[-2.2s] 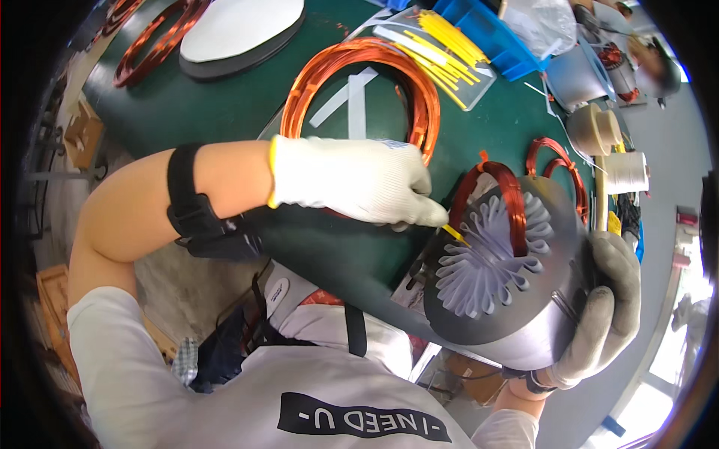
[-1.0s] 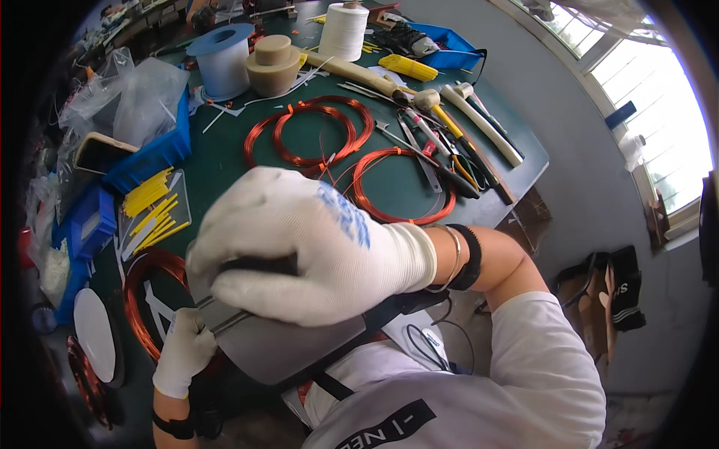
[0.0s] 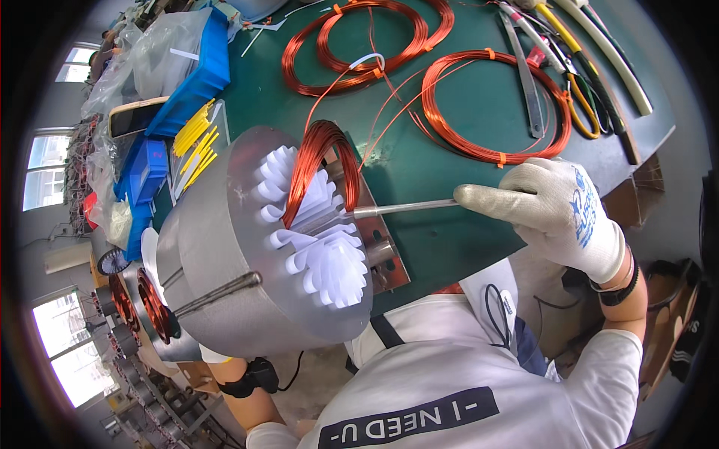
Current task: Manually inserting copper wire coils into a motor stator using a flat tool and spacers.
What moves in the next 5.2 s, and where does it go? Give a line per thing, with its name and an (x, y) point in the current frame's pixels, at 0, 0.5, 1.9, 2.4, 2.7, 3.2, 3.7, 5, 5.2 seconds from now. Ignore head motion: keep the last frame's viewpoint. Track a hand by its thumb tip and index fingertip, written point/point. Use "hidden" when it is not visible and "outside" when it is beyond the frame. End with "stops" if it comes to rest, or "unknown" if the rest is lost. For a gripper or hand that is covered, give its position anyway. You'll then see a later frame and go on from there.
black-handled metal rod tool: (447, 203) (408, 191) (482, 186) (481, 190) (495, 188) (504, 180) hidden outside (530, 63)
left hand: (205, 300)/(210, 293) (212, 277)/(217, 279) (245, 276)/(233, 293) (247, 279)/(234, 293) (245, 280)/(238, 295) (249, 281)/(243, 295) (249, 272)/(250, 287) (302, 302)/(287, 268) (328, 290)/(312, 265)
right hand: (513, 207)/(464, 194) (491, 175)/(436, 165) (575, 92)/(573, 87) (592, 128)/(597, 134) (598, 124)/(602, 131) (611, 119)/(610, 126) (620, 105)/(625, 115) (520, 19)/(514, 3) (559, 89)/(557, 67)

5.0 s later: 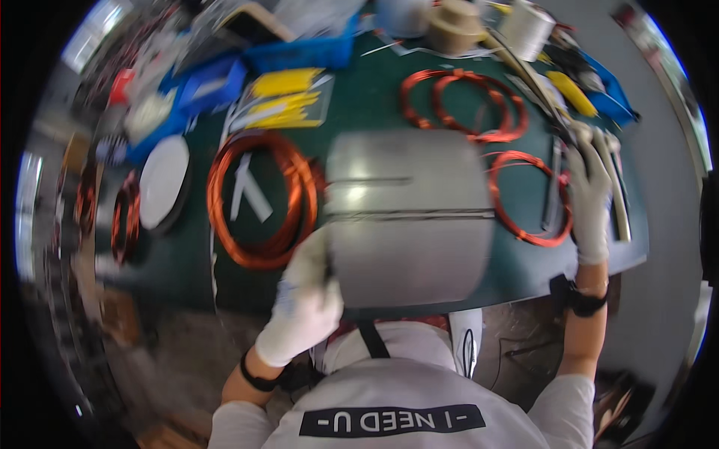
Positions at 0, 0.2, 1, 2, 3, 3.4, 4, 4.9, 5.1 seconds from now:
yellow spacer strip: hidden hidden (344, 233) hidden (404, 222) (401, 228) (410, 227) hidden hidden
black-handled metal rod tool: (553, 114) (556, 177) (538, 186) stops
flat brown pushing tool: hidden hidden hidden (554, 97) (285, 224) (277, 214) (301, 215) (558, 157) (612, 178)
left hand: (332, 280)/(336, 244) (348, 282)/(345, 254) (355, 224)/(354, 203) (341, 297)/(340, 275) (303, 241)/(313, 215) (299, 234)/(306, 217) (301, 245)/(314, 225) (300, 303)/(242, 220) (323, 280)/(318, 246)
right hand: (574, 152)/(574, 139) (569, 202)/(574, 187) (431, 275)/(428, 243) (563, 110)/(559, 106) (431, 165)/(411, 121) (414, 160)/(408, 125) (468, 152)/(413, 117) (585, 207)/(583, 183) (613, 192)/(614, 189)

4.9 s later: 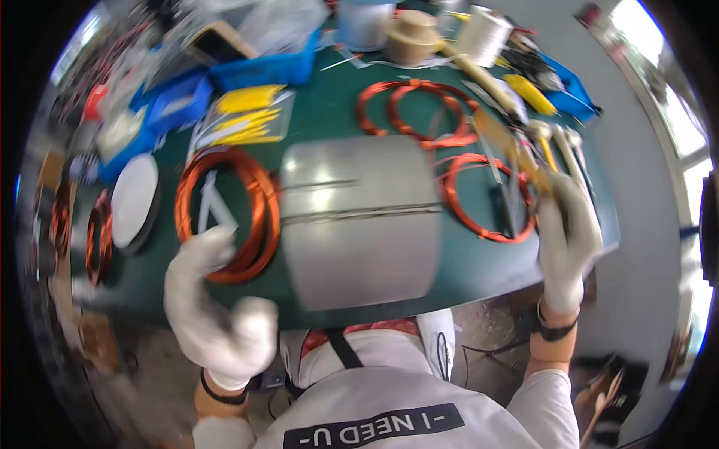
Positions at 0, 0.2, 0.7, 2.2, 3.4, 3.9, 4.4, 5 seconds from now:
black-handled metal rod tool: (499, 186) (499, 186) (499, 186) (496, 183) (516, 151) (513, 142) stops
flat brown pushing tool: (511, 152) (571, 169) (564, 175) stops
copper wire coil: (490, 198) (490, 198) (490, 198) (490, 198) (490, 198) (488, 196) (536, 233) (472, 280)
flat gray metal blade: (518, 174) (518, 174) (518, 174) (518, 174) (507, 163) hidden hidden hidden
left hand: (259, 314)/(201, 234) (287, 292)/(281, 259) (297, 292)/(263, 263) (301, 316)/(270, 269) (300, 283)/(303, 272) (306, 285)/(304, 270) (389, 393)/(402, 355) (427, 338)/(430, 361)
right hand: (546, 200)/(542, 176) (578, 184)/(578, 181) (412, 272)/(408, 238) (504, 222)/(521, 198) (515, 186)/(514, 180) (516, 175)/(517, 162) (566, 230)/(559, 212) (492, 303)/(474, 308)

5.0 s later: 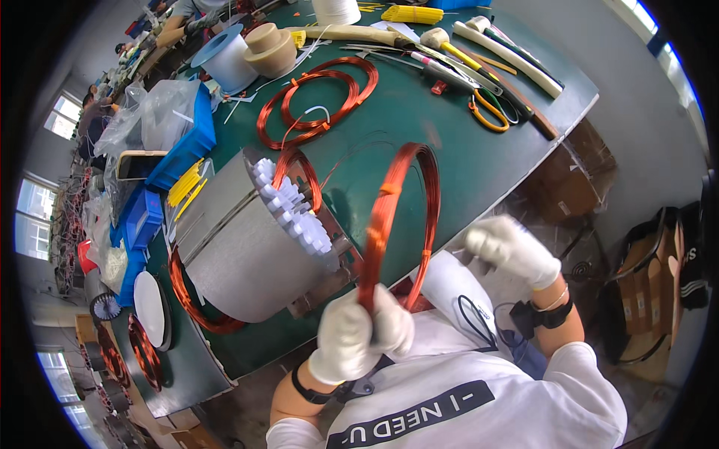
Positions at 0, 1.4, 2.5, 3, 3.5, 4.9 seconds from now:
copper wire coil: (400, 230) (382, 263) (379, 261) (379, 262) (378, 256) (382, 271)
orange tape tie: (390, 189) (381, 233) (367, 215) (369, 213) (365, 214) (366, 244)
orange tape tie: (426, 257) (417, 290) (423, 285) (425, 282) (422, 279) hidden
left hand: (335, 315)/(386, 333) (305, 326)/(336, 351) (311, 323)/(330, 344) (310, 323)/(362, 284) (287, 295)/(353, 269) (318, 316)/(369, 332)
right hand: (465, 237)/(461, 249) (419, 159)/(394, 149) (368, 188)/(360, 190) (365, 198)/(347, 196) (406, 196)/(373, 178) (390, 237)/(367, 226)

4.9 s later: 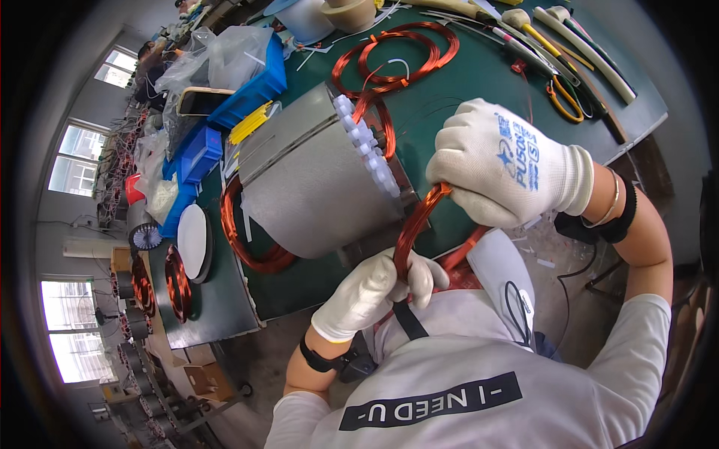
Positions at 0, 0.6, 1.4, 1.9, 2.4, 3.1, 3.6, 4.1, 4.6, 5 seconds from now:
copper wire coil: (449, 224) (444, 230) (431, 178) (421, 153) (481, 258) (450, 206) (448, 206) stops
orange tape tie: (439, 192) (424, 202) hidden hidden hidden hidden hidden hidden hidden hidden
orange tape tie: hidden hidden (479, 247) (483, 221) (480, 158) (462, 54) (415, 112) (411, 104) (365, 125) (354, 150)
left hand: (377, 257)/(421, 288) (373, 249)/(395, 289) (308, 245)/(342, 290) (294, 242)/(336, 291) (422, 316)/(411, 292) (339, 226)/(372, 286) (333, 236)/(372, 289) (345, 236)/(376, 287) (351, 236)/(373, 285) (353, 235)/(377, 286)
right hand: (464, 190)/(444, 174) (456, 207)/(450, 183) (612, 193)/(592, 201) (492, 228)/(475, 230) (511, 273)/(507, 259) (516, 105)/(465, 59) (453, 144)/(425, 118) (448, 142)/(429, 128) (405, 155)/(394, 139) (396, 183)/(388, 168)

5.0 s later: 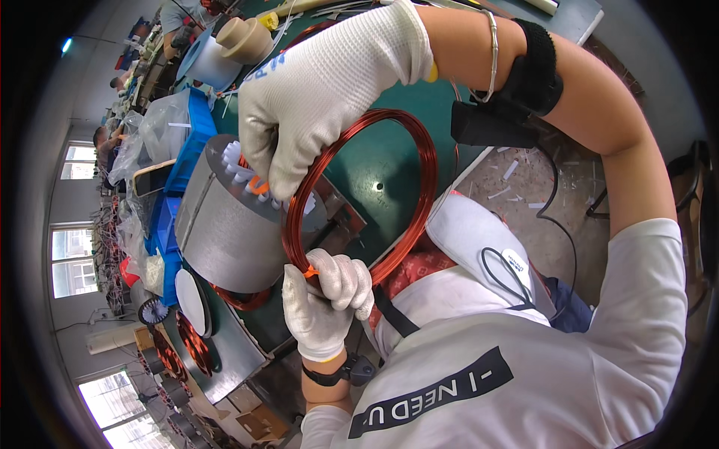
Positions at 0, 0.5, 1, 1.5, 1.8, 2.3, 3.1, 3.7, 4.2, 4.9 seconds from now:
copper wire coil: (359, 202) (365, 200) (373, 196) (376, 204) (395, 191) (396, 174) (418, 177) (423, 187) (429, 174) (409, 192)
orange tape tie: (257, 185) (259, 179) outside (357, 145) (319, 135) (438, 144) stops
left hand: (277, 262)/(324, 298) (288, 273)/(331, 300) (326, 265)/(362, 287) (399, 253)/(366, 205) (403, 249)/(404, 241) (383, 222)/(400, 254) (407, 252)/(396, 256) (426, 281)/(366, 225) (415, 240)/(400, 238) (326, 197)/(312, 145)
right hand: (287, 206)/(284, 192) (282, 193)/(277, 169) (454, 48)/outside (373, 171)/(333, 166) (350, 158)/(299, 145) (509, 106)/(485, 62) (436, 273)/(433, 266) (446, 287)/(449, 272) (431, 267)/(423, 257) (429, 292)/(399, 286)

